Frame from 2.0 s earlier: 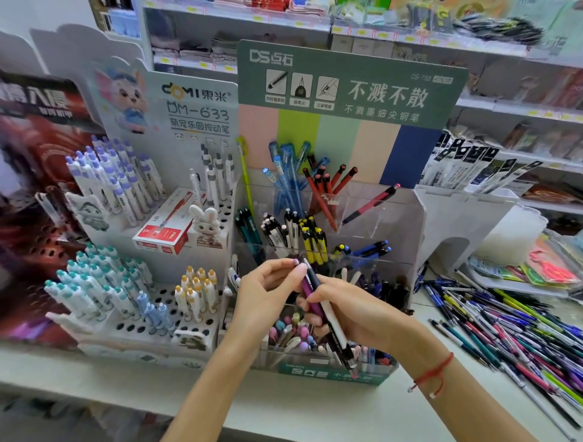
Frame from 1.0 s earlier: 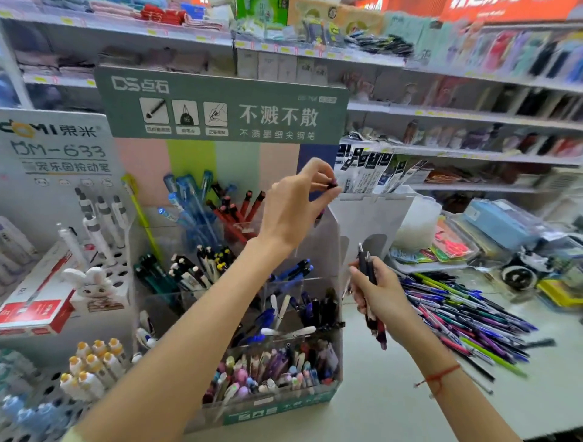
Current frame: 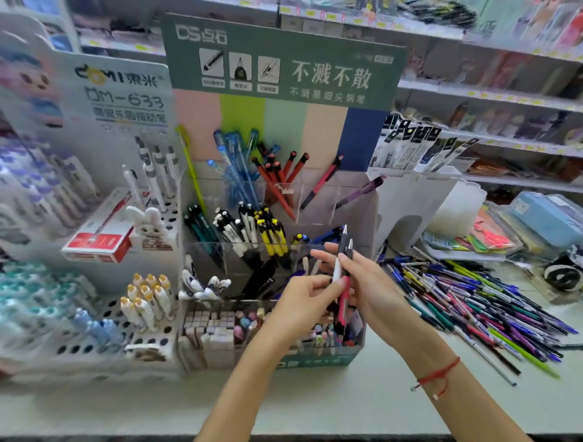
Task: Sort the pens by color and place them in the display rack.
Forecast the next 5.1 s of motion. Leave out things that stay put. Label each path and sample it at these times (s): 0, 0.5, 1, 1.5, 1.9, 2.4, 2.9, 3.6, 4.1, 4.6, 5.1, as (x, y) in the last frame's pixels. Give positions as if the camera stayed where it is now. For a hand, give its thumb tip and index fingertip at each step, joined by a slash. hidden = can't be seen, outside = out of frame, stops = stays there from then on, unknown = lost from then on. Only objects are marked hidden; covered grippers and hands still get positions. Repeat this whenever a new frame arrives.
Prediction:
pink pen with black grip: (344, 292) (322, 237) (352, 184) (314, 188) (323, 187) stops
white pen with black grip: (339, 264) (305, 219) (267, 229) (204, 236) (225, 213) (247, 227) hidden hidden hidden hidden hidden
left hand: (346, 277)/(356, 287) (322, 232)/(337, 236) (257, 238)/(267, 226) (194, 221)/(193, 227) (230, 200)/(200, 173) (244, 214)/(239, 197) (240, 228)/(234, 197) (448, 310)/(454, 301) (421, 325)/(422, 307) (424, 316)/(409, 289) (409, 317)/(399, 308)
right hand: (339, 255)/(323, 248) (323, 256)/(319, 248) (358, 182)/(359, 181) (313, 167)/(324, 154) (318, 221)/(330, 181) (335, 229)/(330, 196) (357, 212)/(339, 196) (488, 363)/(482, 344) (493, 362)/(488, 349) (439, 345)/(453, 320) (442, 333)/(445, 315)

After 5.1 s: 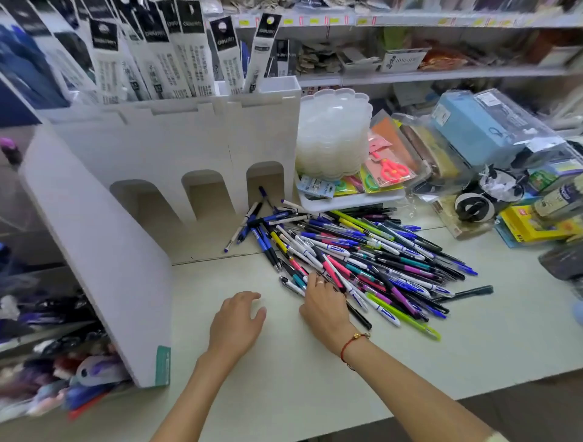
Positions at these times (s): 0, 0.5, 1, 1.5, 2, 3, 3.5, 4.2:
bunch of teal pens: (296, 279) (303, 317) (314, 315) (330, 310) (277, 274) outside outside outside
pink pen with black grip: hidden (335, 326) (357, 328) (383, 342) (364, 343) outside outside hidden
white pen with blue markings: hidden (339, 332) (367, 337) (392, 350) (370, 353) outside outside outside
left hand: (261, 303)/(258, 288) (283, 296)/(292, 302) (289, 305)/(294, 294) (303, 322)/(308, 310) (279, 284)/(285, 291) outside outside outside
right hand: (310, 309)/(317, 285) (309, 293)/(304, 281) (339, 296)/(337, 287) (363, 303)/(358, 293) (338, 307)/(328, 298) outside outside outside

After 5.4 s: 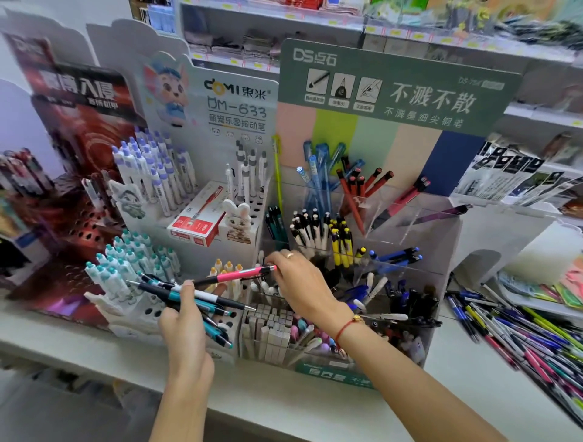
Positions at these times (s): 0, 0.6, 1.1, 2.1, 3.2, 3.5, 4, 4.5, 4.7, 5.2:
bunch of teal pens: (187, 305) (255, 291) (328, 288) (317, 291) (266, 292) (269, 293) (272, 291) (267, 285) (261, 286) (294, 314)
pink pen with black grip: (235, 275) (300, 259) (472, 196) (404, 203) stops
white pen with black grip: (208, 297) (270, 281) (349, 284) (335, 286) (324, 221) (313, 232) hidden hidden hidden hidden
left hand: (186, 280)/(195, 290) (258, 261)/(270, 271) (342, 262)/(347, 259) (329, 267)/(345, 265) (274, 268)/(279, 261) (267, 259)/(281, 260) (275, 274)/(285, 259) (264, 268)/(275, 249) (265, 271)/(274, 253) (307, 306)/(323, 305)
right hand: (272, 261)/(269, 257) (317, 257)/(310, 251) (499, 185)/(497, 181) (343, 289)/(343, 284) (323, 225)/(328, 213) (317, 232)/(315, 203) (322, 233)/(317, 213) (284, 290)/(292, 294) (301, 280)/(299, 277) (307, 267)/(309, 262)

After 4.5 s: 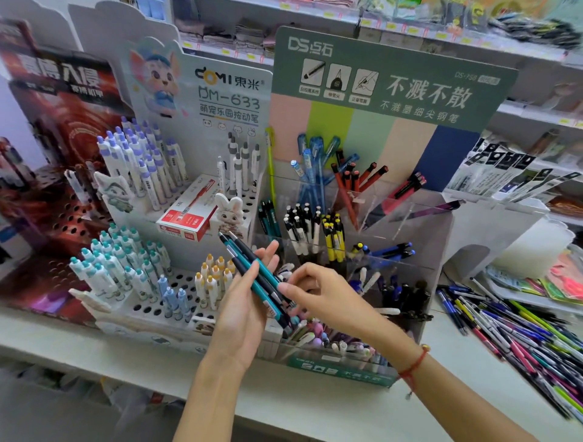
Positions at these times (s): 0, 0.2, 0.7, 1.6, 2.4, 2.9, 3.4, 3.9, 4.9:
bunch of teal pens: (259, 280) (253, 281) (286, 309) (274, 267) (286, 197) (267, 220) stops
left hand: (256, 263)/(267, 243) (257, 266)/(266, 247) (299, 301)/(316, 300) (248, 256)/(268, 241) (238, 232)/(223, 191) (240, 239)/(234, 194) (344, 281)/(351, 256) (497, 352)/(501, 340) (453, 319)/(443, 295)
right hand: (277, 285)/(284, 289) (293, 275)/(292, 272) (299, 262)/(302, 257) (282, 274)/(287, 266) (268, 196)/(284, 201) (267, 232)/(263, 199) (397, 301)/(398, 268) (546, 405)/(548, 381) (493, 358)/(483, 334)

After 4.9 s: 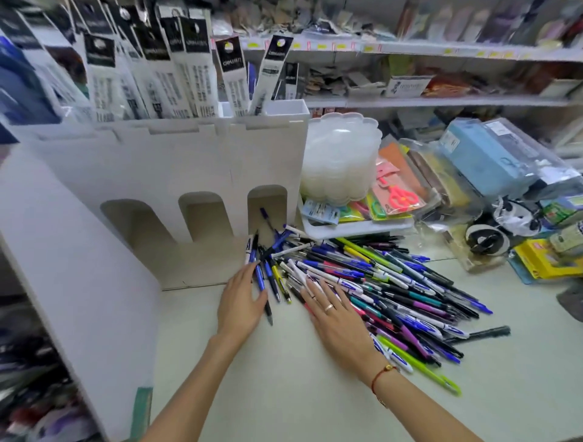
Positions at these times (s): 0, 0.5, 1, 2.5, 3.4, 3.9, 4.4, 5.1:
bunch of blue and white pens: (261, 281) (259, 289) (246, 283) (172, 371) outside outside outside outside
white pen with blue tip: hidden hidden hidden (281, 242) outside outside outside outside
left hand: (265, 287)/(255, 259) (277, 298)/(239, 262) (239, 300)/(230, 288) (203, 357)/(210, 354) outside outside outside outside
right hand: (316, 316)/(307, 289) (316, 332)/(326, 306) (317, 299)/(314, 286) (257, 246)/(242, 256) outside outside outside outside

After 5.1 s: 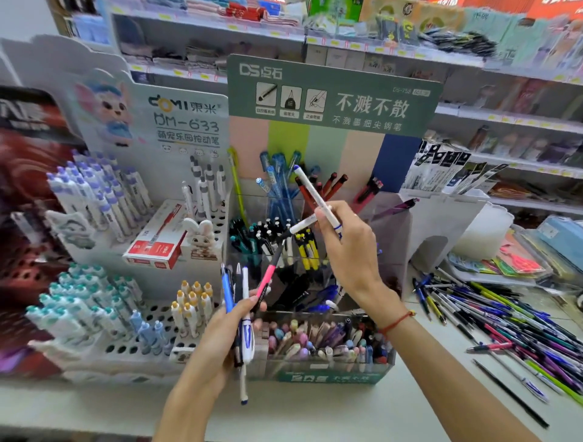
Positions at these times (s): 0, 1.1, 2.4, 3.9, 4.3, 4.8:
bunch of blue and white pens: (239, 314) (215, 316) (302, 287) (278, 293) (276, 306) (264, 308)
pink pen with black grip: (265, 281) (236, 274) (347, 281) (362, 208) stops
white pen with black grip: (296, 228) (288, 250) hidden hidden hidden hidden
white pen with blue tip: (317, 199) (286, 223) (367, 248) (352, 192) (306, 284) (295, 307)
left hand: (259, 298)/(265, 294) (233, 291)/(238, 284) (320, 263)/(333, 274) (288, 267)/(300, 259) (286, 279)/(296, 267) (269, 283)/(286, 278)
right hand: (320, 210)/(319, 214) (287, 228)/(293, 218) (348, 270)/(342, 274) (355, 207)/(357, 221) (310, 276)/(320, 287) (290, 312)/(286, 313)

